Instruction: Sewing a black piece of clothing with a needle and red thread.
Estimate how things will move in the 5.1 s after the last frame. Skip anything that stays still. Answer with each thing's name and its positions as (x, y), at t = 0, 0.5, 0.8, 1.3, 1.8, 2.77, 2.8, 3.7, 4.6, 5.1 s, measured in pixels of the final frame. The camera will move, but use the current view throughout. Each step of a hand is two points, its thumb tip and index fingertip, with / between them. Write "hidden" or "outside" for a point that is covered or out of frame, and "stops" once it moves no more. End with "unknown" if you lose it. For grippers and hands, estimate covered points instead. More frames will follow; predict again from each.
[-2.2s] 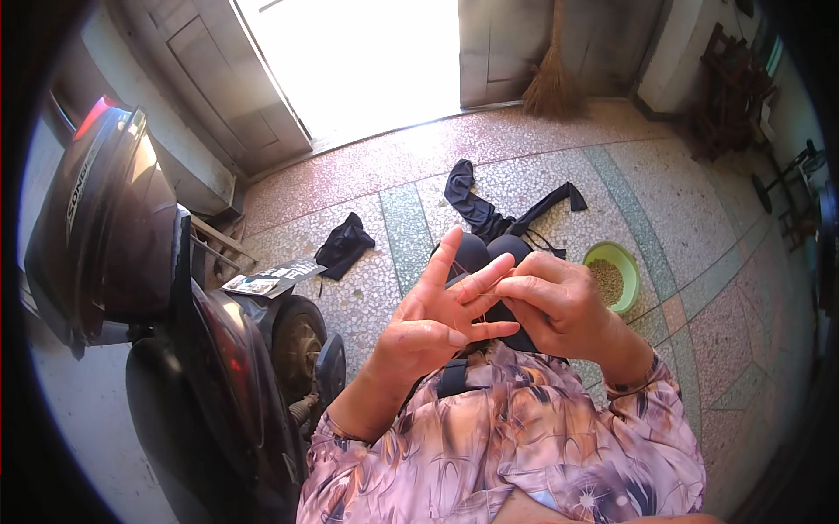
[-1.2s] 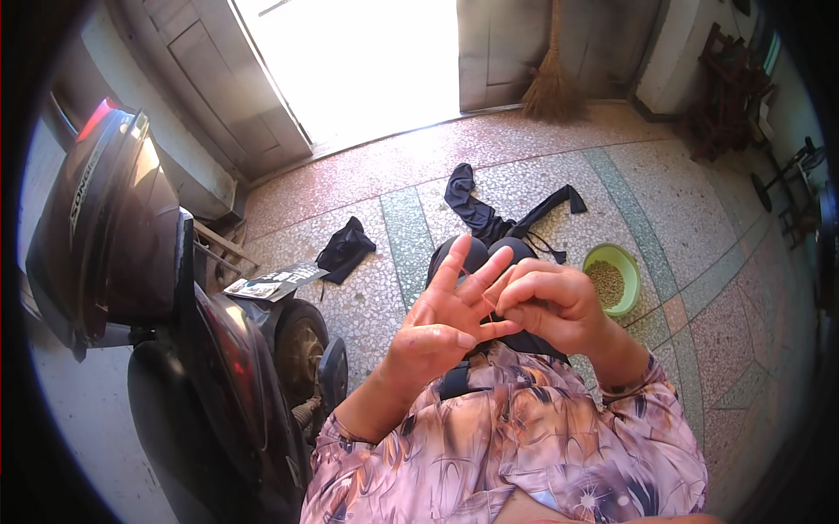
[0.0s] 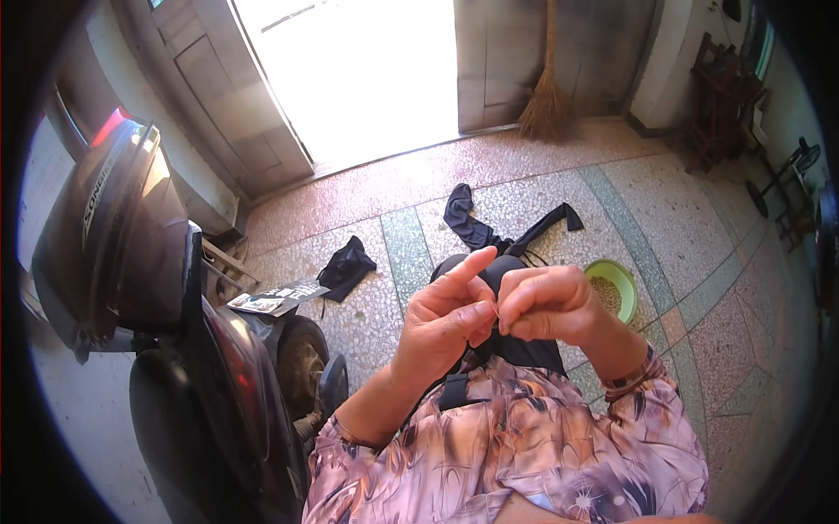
red thread: (497, 318) (516, 309) (512, 316) (494, 307) (499, 311) (504, 321) (504, 323) (500, 312) (507, 303) (498, 301)
left hand: (482, 309)/(487, 252) (490, 320)/(485, 252) (495, 324)/(487, 254) (493, 327)/(482, 254) (492, 328)/(481, 253) (480, 314)/(478, 255) (480, 314)/(478, 256) (489, 315)/(486, 275) (477, 326)/(487, 267) (484, 321)/(496, 269)
right hand: (514, 333)/(505, 328) (539, 299)/(536, 293) (529, 313)/(526, 303) (513, 313)/(509, 307) (517, 311)/(513, 306) (523, 324)/(522, 319) (524, 325)/(524, 321) (526, 318)/(520, 306) (523, 325)/(515, 311) (517, 314)/(515, 303)

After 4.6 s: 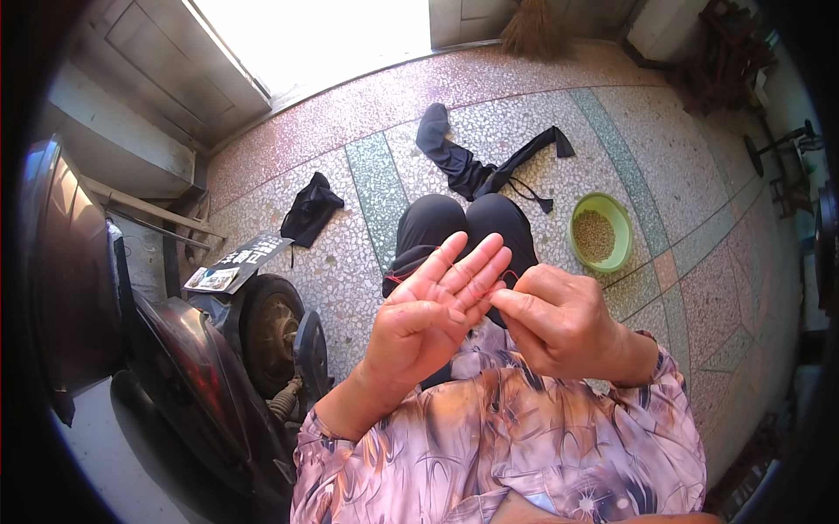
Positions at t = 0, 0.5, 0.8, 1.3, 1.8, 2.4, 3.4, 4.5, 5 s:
red thread: (496, 284) (483, 282) (512, 254) (520, 289) (457, 232) (481, 252) (492, 251) (443, 214) (432, 221)
left hand: (455, 322)/(467, 229) (464, 313)/(480, 230) (478, 305)/(495, 262) (487, 300)/(515, 285) (450, 241)/(448, 233) (419, 247)/(456, 159) (462, 204)/(481, 168) (427, 192)/(430, 177) (406, 191)/(415, 177)
right hand: (517, 313)/(507, 298) (510, 300)/(508, 289) (532, 256)/(528, 252) (532, 264)/(544, 250) (470, 221)/(493, 218) (488, 201)/(476, 192) (535, 193)/(512, 199) (452, 199)/(449, 175) (451, 180)/(445, 181)

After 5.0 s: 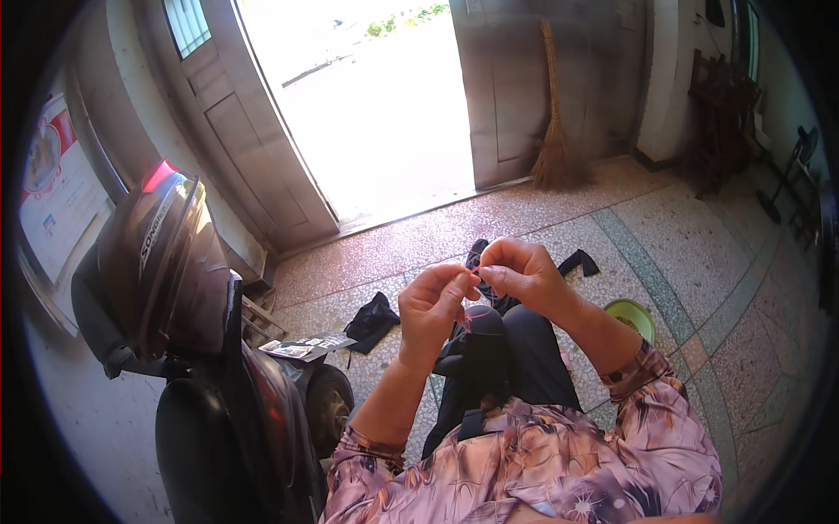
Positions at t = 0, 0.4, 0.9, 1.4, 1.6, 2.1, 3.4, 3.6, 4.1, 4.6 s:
red thread: (476, 295) (475, 284) (472, 287) (480, 293) (485, 294) (486, 284) (467, 327) (472, 326) (467, 321) (474, 332)
left hand: (462, 278)/(467, 272) (458, 275)/(464, 271) (464, 279)/(471, 273) (458, 275)/(465, 273) (469, 279)/(474, 274) (465, 288)/(472, 286) (450, 283)/(450, 278) (450, 291)/(449, 282) (447, 295)/(451, 294) (443, 299)/(446, 291)
right hand: (485, 272)/(483, 274) (494, 262)/(489, 265) (481, 274)/(475, 272) (499, 253)/(491, 263) (504, 252)/(496, 262) (500, 253)/(497, 261) (487, 297)/(482, 275) (478, 300)/(471, 276) (475, 303)/(484, 295) (482, 277)/(482, 277)

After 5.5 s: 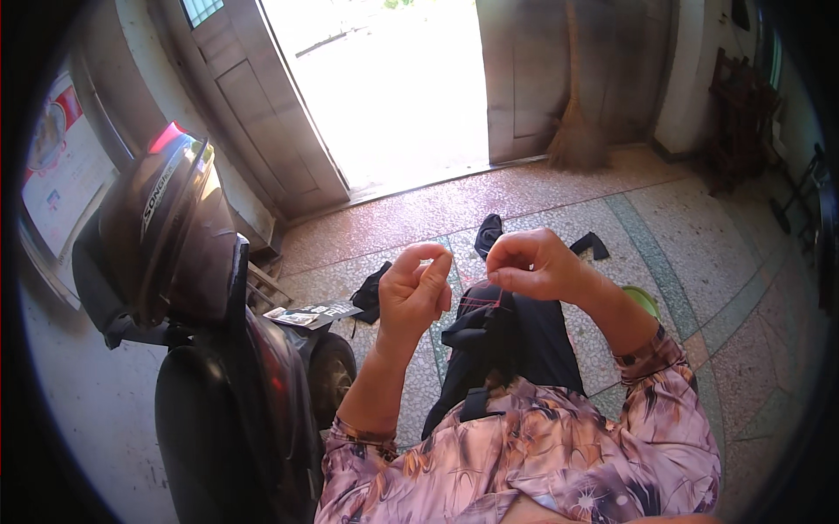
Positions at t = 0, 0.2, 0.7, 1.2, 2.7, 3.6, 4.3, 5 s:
red thread: (482, 297) (481, 296) (479, 306) (476, 304) (485, 303) (489, 298) (513, 309) (487, 316)
sewing needle: (452, 254) (462, 258) (460, 263) (459, 268) (480, 273) hidden hidden hidden
left hand: (444, 261)/(447, 254) (452, 264)/(455, 257) (457, 266)/(460, 251) (455, 275)/(451, 267) (471, 283)/(474, 275) (473, 276)/(484, 250) (492, 302)/(513, 284) (452, 272)/(474, 257)
right hand: (496, 281)/(494, 279) (496, 286)/(490, 283) (487, 280)/(486, 276) (492, 265)/(499, 266) (506, 251)/(501, 267) (501, 225)/(509, 228) (496, 229)/(508, 225) (500, 287)/(512, 289)

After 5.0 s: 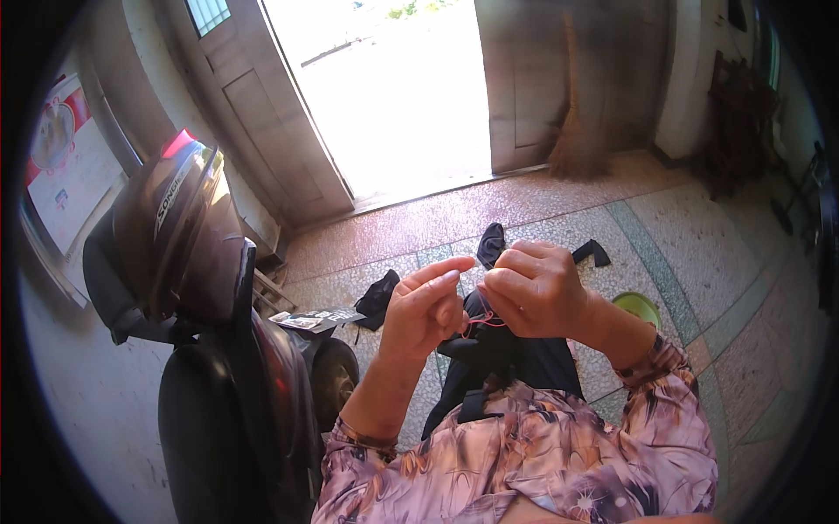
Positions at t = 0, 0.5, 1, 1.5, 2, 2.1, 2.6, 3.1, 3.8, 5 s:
red thread: (481, 316) (475, 312) (484, 306) (486, 297) (482, 311) (477, 314) (483, 312) (486, 304) (480, 312) (476, 301)
sewing needle: hidden hidden hidden (479, 291) (472, 283) (470, 281) hidden hidden hidden (465, 280)
left hand: (448, 274)/(469, 260) (461, 285)/(472, 284) (477, 299)/(482, 292) (472, 300)/(476, 297) (454, 288)/(465, 285) (455, 287)/(466, 284) (472, 294)/(477, 285) (468, 290)/(472, 287) (471, 291)/(469, 286) (457, 285)/(459, 283)
right hand: (493, 287)/(505, 289) (495, 274)/(499, 264) (493, 292)/(492, 284) (513, 266)/(517, 263) (519, 257)/(516, 254) (514, 260)/(513, 257) (495, 287)/(496, 279) (496, 284)/(503, 280) (482, 285)/(488, 283) (503, 274)/(497, 269)

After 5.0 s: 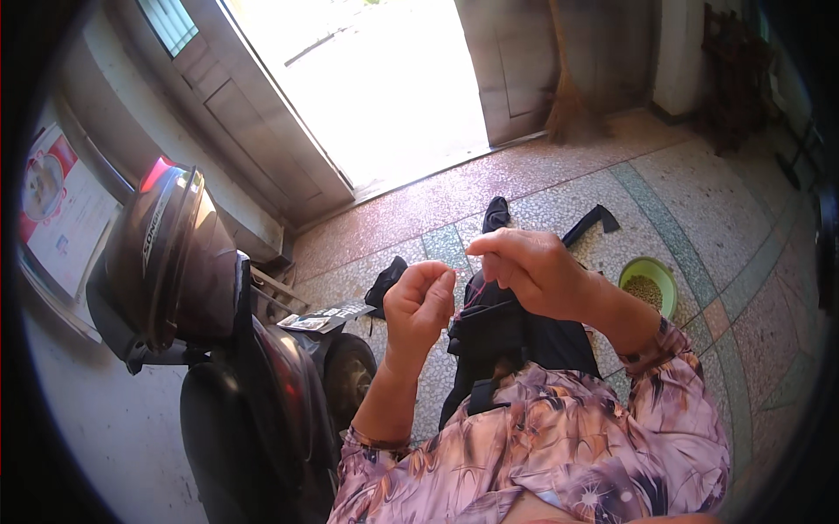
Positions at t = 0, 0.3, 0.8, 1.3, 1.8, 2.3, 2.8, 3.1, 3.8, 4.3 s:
red thread: (469, 292) (465, 294) (454, 301) (435, 310) (438, 283) (483, 298) (453, 309) (471, 298) (492, 276) (441, 312)
sewing needle: (456, 270) (448, 266) (444, 262) (415, 252) (399, 258) (446, 274) (414, 286) (402, 288) (415, 289) (426, 294)
left hand: (448, 276)/(451, 274) (438, 268)/(442, 269) (435, 263)/(441, 266) (404, 254)/(412, 255) (390, 262)/(399, 260) (435, 281)/(446, 274) (403, 290)/(413, 287) (393, 292)/(402, 293) (402, 295)/(411, 292) (414, 296)/(426, 295)
right hand: (494, 261)/(486, 257) (499, 270)/(489, 263) (508, 245)/(496, 236) (461, 298)/(438, 295) (470, 299)/(457, 307) (456, 304)/(464, 310) (485, 190)/(480, 200) (562, 123)/(553, 128) (562, 168)/(553, 170) (460, 307)/(446, 306)

